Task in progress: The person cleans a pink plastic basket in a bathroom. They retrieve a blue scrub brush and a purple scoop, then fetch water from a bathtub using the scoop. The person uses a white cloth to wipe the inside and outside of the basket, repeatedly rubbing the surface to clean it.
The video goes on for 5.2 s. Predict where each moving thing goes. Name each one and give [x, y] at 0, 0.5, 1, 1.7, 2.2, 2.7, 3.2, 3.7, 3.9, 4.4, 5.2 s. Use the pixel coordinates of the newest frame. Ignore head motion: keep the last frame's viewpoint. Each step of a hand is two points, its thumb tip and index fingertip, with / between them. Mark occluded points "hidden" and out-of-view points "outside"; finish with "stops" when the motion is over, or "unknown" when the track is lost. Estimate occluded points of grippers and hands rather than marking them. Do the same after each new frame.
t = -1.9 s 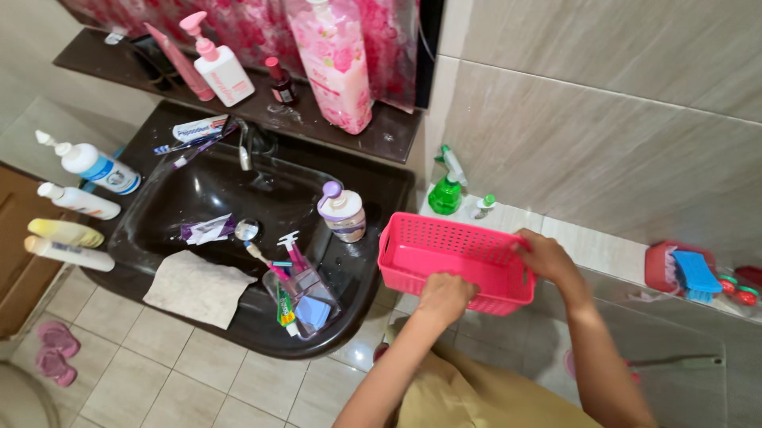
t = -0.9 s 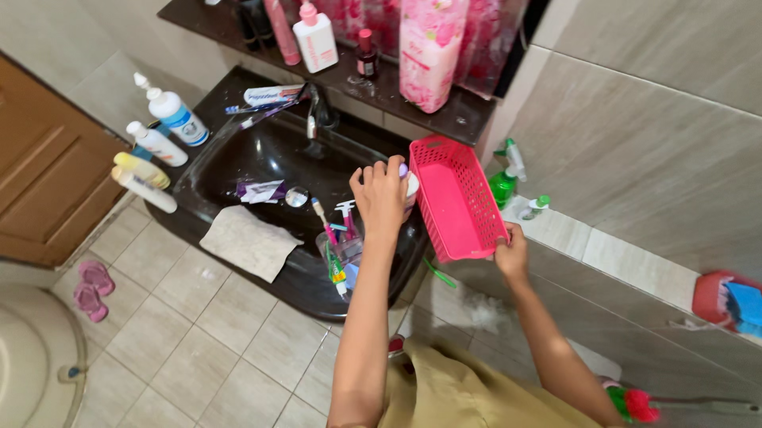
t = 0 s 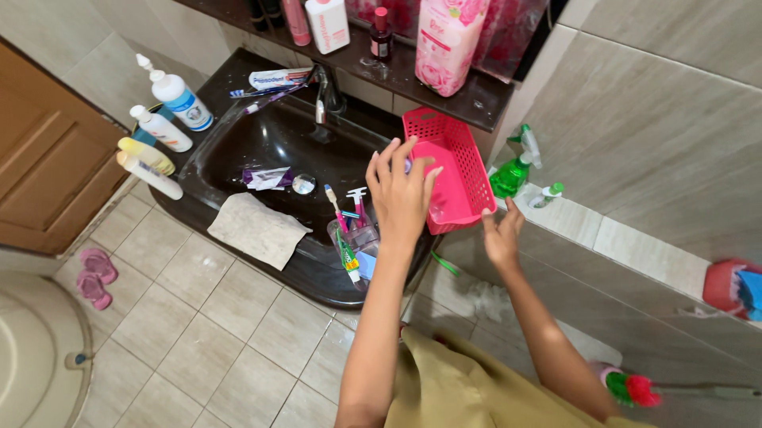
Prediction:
pink plastic basket: [450, 170] [429, 169] stops
pink soap dish: [726, 287] [726, 287] [726, 287] [726, 287] [723, 297] [717, 300] [674, 270] [593, 227] [555, 223] [434, 237] [239, 267]
blue scrub brush: [751, 292] [751, 292] [751, 292] [751, 292] [751, 292] outside [719, 279] [629, 237] [583, 236] [447, 256] [233, 281]
white bottle with purple pump: [407, 170] [419, 200] stops
left hand: [439, 172]/[426, 160] [516, 199]/[502, 173] [579, 236]/[574, 202] [698, 307]/[694, 276] [694, 326]/[691, 294] [684, 326]/[690, 313] [661, 298]/[660, 291] [586, 261]/[576, 255] [551, 257]/[540, 252] [434, 275]/[424, 272] [247, 302]/[240, 302]
right hand: [485, 208]/[511, 195] [520, 215]/[546, 196] [575, 242]/[607, 224] [693, 323]/[743, 313] outside outside/[744, 316] [707, 290]/[675, 289] [638, 248]/[617, 240] [600, 240]/[578, 232] [486, 249]/[467, 235] [301, 266]/[299, 250]

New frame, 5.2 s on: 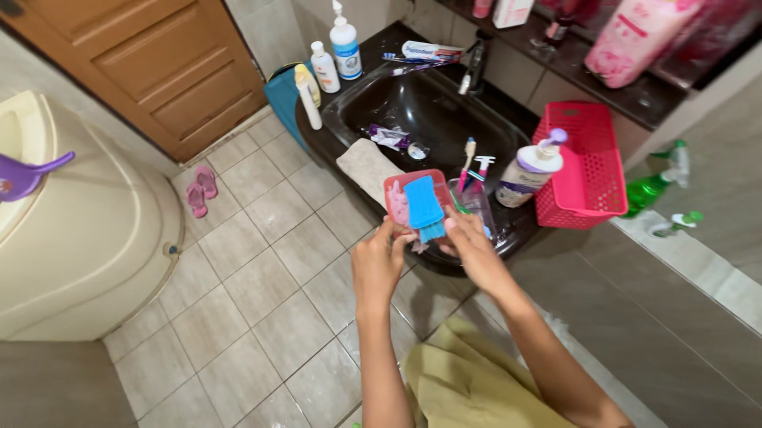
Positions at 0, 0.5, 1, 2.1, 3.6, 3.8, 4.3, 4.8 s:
pink soap dish: [413, 200] [377, 163] [418, 123] [440, 143] [343, 123] hidden hidden hidden
blue scrub brush: [424, 204] [379, 161] [414, 119] [438, 142] [349, 129] hidden hidden hidden
left hand: [409, 234]/[403, 232] [375, 196]/[369, 191] [404, 150]/[403, 143] [419, 161]/[426, 152] [151, 148]/[136, 142] [128, 151]/[111, 149] [108, 134]/[89, 135] [106, 135]/[91, 144]
right hand: [454, 221]/[446, 208] [411, 186]/[411, 177] [439, 154]/[443, 155] [449, 166]/[462, 174] [179, 156]/[172, 130] [158, 162]/[148, 136] [140, 153]/[126, 133] [134, 155]/[122, 144]

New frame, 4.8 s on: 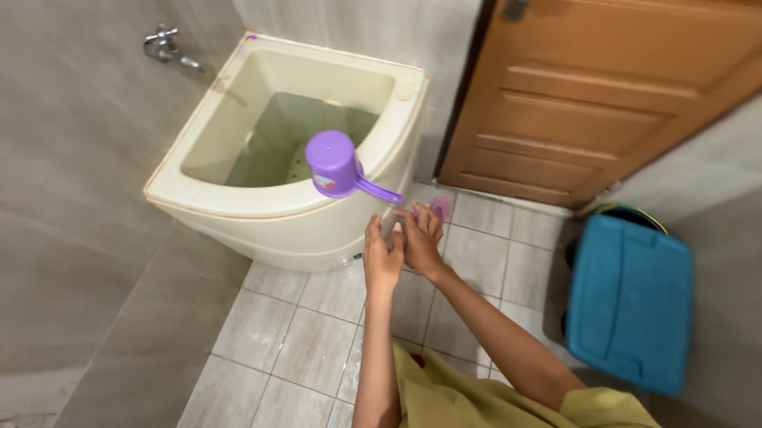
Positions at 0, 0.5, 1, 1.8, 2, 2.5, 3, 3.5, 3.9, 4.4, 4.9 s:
purple water scoop: [333, 163] [356, 182] [340, 159] [337, 165] [330, 172] [309, 166] [334, 166] [358, 163] [365, 166] [372, 176] [385, 172]
left hand: [396, 227]/[376, 213] [394, 214]/[372, 209] [373, 187]/[357, 185] [362, 186]/[348, 186] [360, 184]/[347, 184] [362, 173]/[342, 167] [397, 185]/[363, 171] [420, 197]/[387, 173] [422, 201]/[388, 183] [424, 221]/[387, 203] [430, 214]/[400, 196]
right hand: [395, 235]/[396, 214] [392, 225]/[387, 198] [367, 204]/[366, 193] [344, 189]/[348, 189] [339, 191]/[342, 193] [339, 171]/[336, 173] [368, 183]/[367, 180] [395, 195]/[392, 189] [393, 199]/[393, 192] [392, 211]/[393, 207] [404, 208]/[401, 207]

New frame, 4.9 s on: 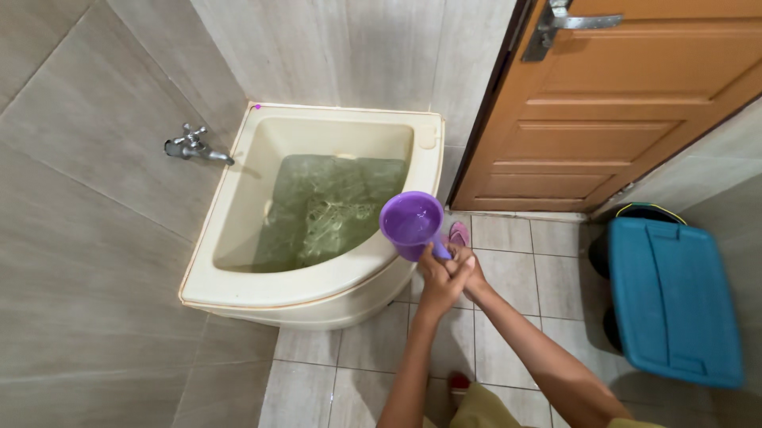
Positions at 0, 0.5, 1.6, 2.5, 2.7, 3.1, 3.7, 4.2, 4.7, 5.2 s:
purple water scoop: [412, 224] [410, 199] [408, 199] [399, 194] [395, 189] [383, 186] [406, 191] [614, 357] outside outside
left hand: [471, 264]/[430, 246] [454, 227]/[418, 218] [423, 233]/[407, 221] [406, 239]/[397, 220] [402, 238]/[395, 217] [399, 238]/[389, 216] [439, 273]/[419, 239] outside/[575, 410] outside outside
right hand: [437, 258]/[433, 256] [422, 227]/[422, 232] [411, 231]/[421, 227] [399, 231]/[410, 227] [398, 229]/[409, 222] [392, 226]/[405, 211] [426, 252]/[428, 250] outside outside outside

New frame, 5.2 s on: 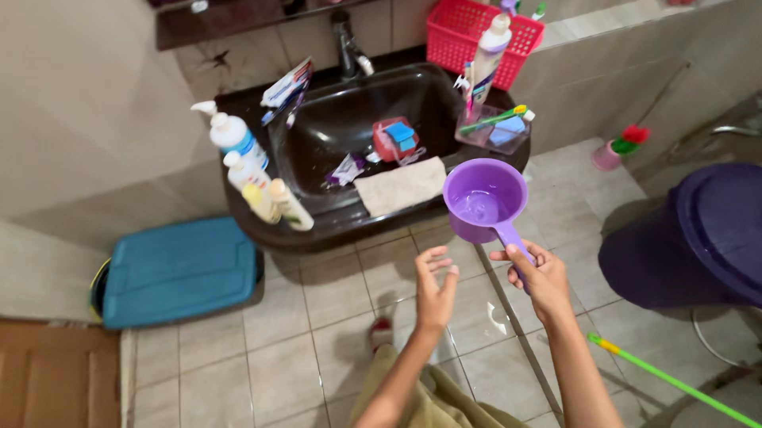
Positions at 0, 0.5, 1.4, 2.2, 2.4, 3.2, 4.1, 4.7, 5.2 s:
purple water scoop: [485, 199] [480, 158] [474, 154] stops
white cloth: [401, 187] [401, 187] [401, 187] [401, 187] [401, 187] [401, 187] [383, 184] [371, 151] [370, 131]
clear toiletry container with toothbrushes: [493, 126] [493, 126] [493, 126] [504, 129] [502, 127] [508, 130] stops
left hand: [454, 268]/[440, 250] [423, 213]/[413, 184] [421, 206]/[415, 201] [418, 202]/[412, 195] [418, 201]/[412, 196] [422, 216]/[415, 198] [405, 192]/[401, 186] [347, 164]/[342, 160] [362, 170]/[334, 157]
right hand: [511, 247]/[503, 243] [517, 218]/[513, 211] [523, 183]/[512, 185] [530, 149]/[539, 126] [534, 143]/[540, 119] [541, 139]/[542, 125] [511, 131]/[516, 121] [398, 158]/[378, 174] [376, 140]/[366, 137]

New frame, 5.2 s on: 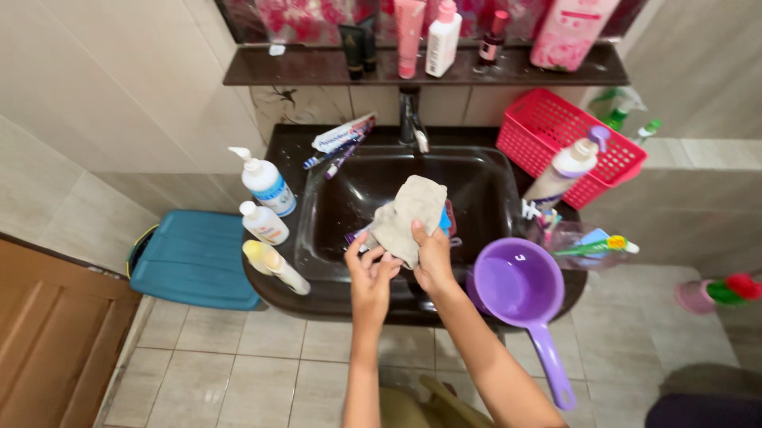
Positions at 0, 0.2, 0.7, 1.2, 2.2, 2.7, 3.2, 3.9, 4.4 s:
blue scrub brush: [444, 219] [444, 219] [444, 219] [444, 219] [446, 219] [454, 199] [296, 73] [287, 60] [287, 60]
white cloth: [408, 216] [389, 179] [249, 50] [260, 65] [250, 65] stops
left hand: [388, 257]/[364, 232] [382, 230]/[353, 205] [270, 154]/[238, 125] [254, 144]/[237, 119] [432, 247]/[434, 235] [435, 251]/[431, 236] [429, 246]/[428, 232] [421, 241]/[415, 228] [431, 245]/[424, 238]
right hand: [417, 219]/[408, 211] [398, 188]/[393, 183] [259, 69]/[267, 30] [272, 85]/[276, 67] [437, 240]/[454, 222] [462, 211]/[476, 213] [300, 100]/[321, 89] [353, 177]/[362, 155] [443, 262]/[452, 252]

